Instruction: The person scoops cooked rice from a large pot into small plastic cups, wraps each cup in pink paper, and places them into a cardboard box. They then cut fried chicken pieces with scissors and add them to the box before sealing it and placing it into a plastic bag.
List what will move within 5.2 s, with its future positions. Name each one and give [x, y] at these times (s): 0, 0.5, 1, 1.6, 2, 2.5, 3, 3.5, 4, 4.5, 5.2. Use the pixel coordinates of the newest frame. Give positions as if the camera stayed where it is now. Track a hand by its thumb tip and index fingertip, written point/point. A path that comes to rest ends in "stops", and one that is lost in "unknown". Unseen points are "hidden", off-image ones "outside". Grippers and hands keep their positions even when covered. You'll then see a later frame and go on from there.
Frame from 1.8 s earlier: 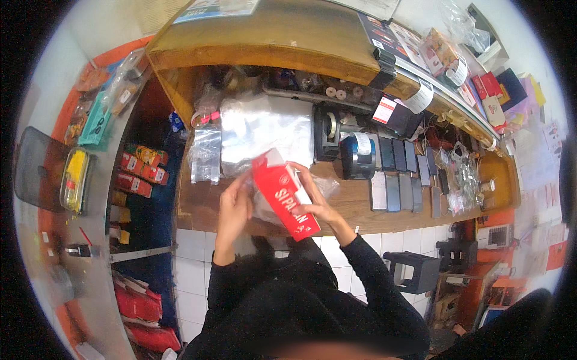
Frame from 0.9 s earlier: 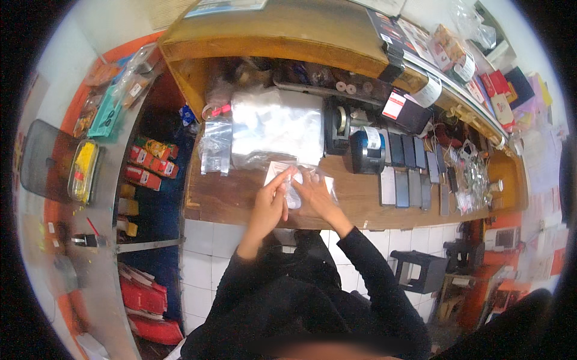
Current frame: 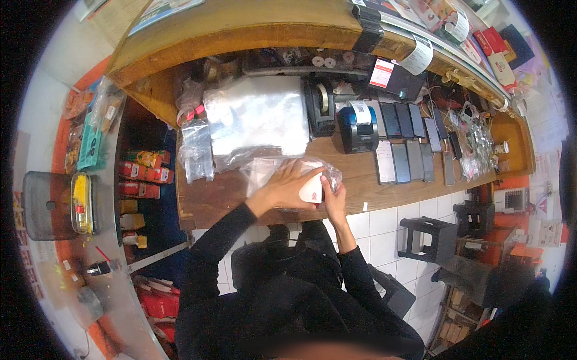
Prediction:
thin clear plastic glove: hidden hidden hidden hidden [237, 96] [258, 91] [267, 185] [264, 188] hidden hidden hidden
left hand: [314, 209]/[324, 169] [306, 204]/[315, 169] [287, 208]/[293, 185] [248, 187]/[253, 181] [223, 164]/[227, 161] [227, 131]/[226, 125] [242, 182]/[242, 179] [246, 182]/[252, 181] [240, 168]/[247, 169] [236, 62]/[230, 54] [223, 104]/[220, 95]
right hand: [328, 178]/[323, 180] [325, 188]/[327, 185] [348, 192]/[348, 184] [290, 102]/[290, 100] [239, 94]/[240, 87] [281, 85]/[279, 85] [287, 205]/[285, 201] [276, 178]/[276, 180] [239, 48]/[240, 43] [237, 58]/[240, 48] [265, 87]/[258, 85]

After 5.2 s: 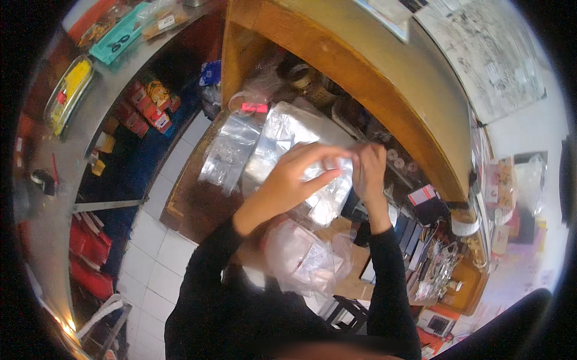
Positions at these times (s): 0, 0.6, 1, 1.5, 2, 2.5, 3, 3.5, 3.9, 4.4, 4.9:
clear plastic carrier bag: [307, 257] [301, 256] [328, 282] [327, 284] [332, 281] [306, 256] [304, 249] [305, 250] [312, 256] [310, 259] [305, 257]
thin black stick: [353, 160] [309, 265] [396, 335] [351, 301] [314, 270] [314, 270] hidden hidden hidden hidden hidden
left hand: [332, 170]/[336, 156] [293, 275]/[298, 258] [316, 273]/[326, 254] [317, 280]/[328, 257] [301, 287]/[324, 276] [305, 248]/[311, 239] [313, 256]/[326, 242] [323, 243]/[321, 234] [316, 264]/[325, 258] [311, 256]/[316, 249] [318, 239]/[318, 239]
right hand: [352, 157]/[349, 151] [315, 271]/[330, 258] [375, 328]/[388, 320] [289, 252]/[309, 236] [358, 308]/[367, 295] [329, 261]/[329, 256] [312, 250]/[308, 245] [331, 241]/[319, 243] [340, 250]/[327, 254] [310, 267]/[315, 262] [327, 254]/[323, 250]

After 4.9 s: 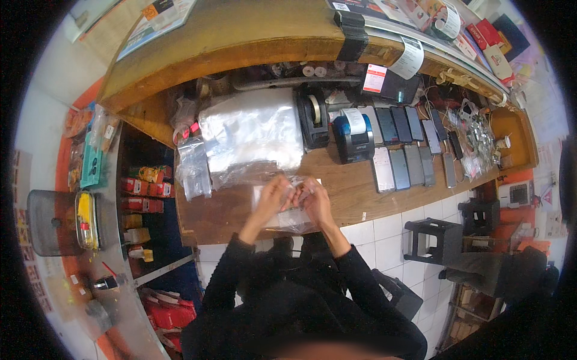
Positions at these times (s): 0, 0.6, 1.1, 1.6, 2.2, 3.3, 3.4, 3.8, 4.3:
red and white cardboard food box: [288, 205] [288, 205] [300, 200] [301, 198] [307, 202] [325, 200] stops
clear plastic carrier bag: [289, 203] [289, 203] [300, 199] [301, 198] [307, 200] [325, 202] stops
small clear plastic pouch: hidden hidden hidden hidden hidden [219, 142] [220, 144] [219, 152] [265, 190]
left hand: [280, 181]/[286, 182] [289, 186]/[289, 182] [299, 200]/[301, 190] [301, 196]/[300, 189] [300, 196]/[297, 186] [217, 144]/[215, 144] [219, 146]/[214, 143] [222, 146]/[207, 138] [242, 178]/[261, 172]
right hand: [305, 189]/[299, 188] [292, 196]/[294, 193] [302, 183]/[309, 188] [308, 197]/[316, 194] [314, 182]/[318, 182] [225, 144]/[223, 139] [224, 144]/[223, 137] [221, 151]/[223, 148] [280, 184]/[288, 178]

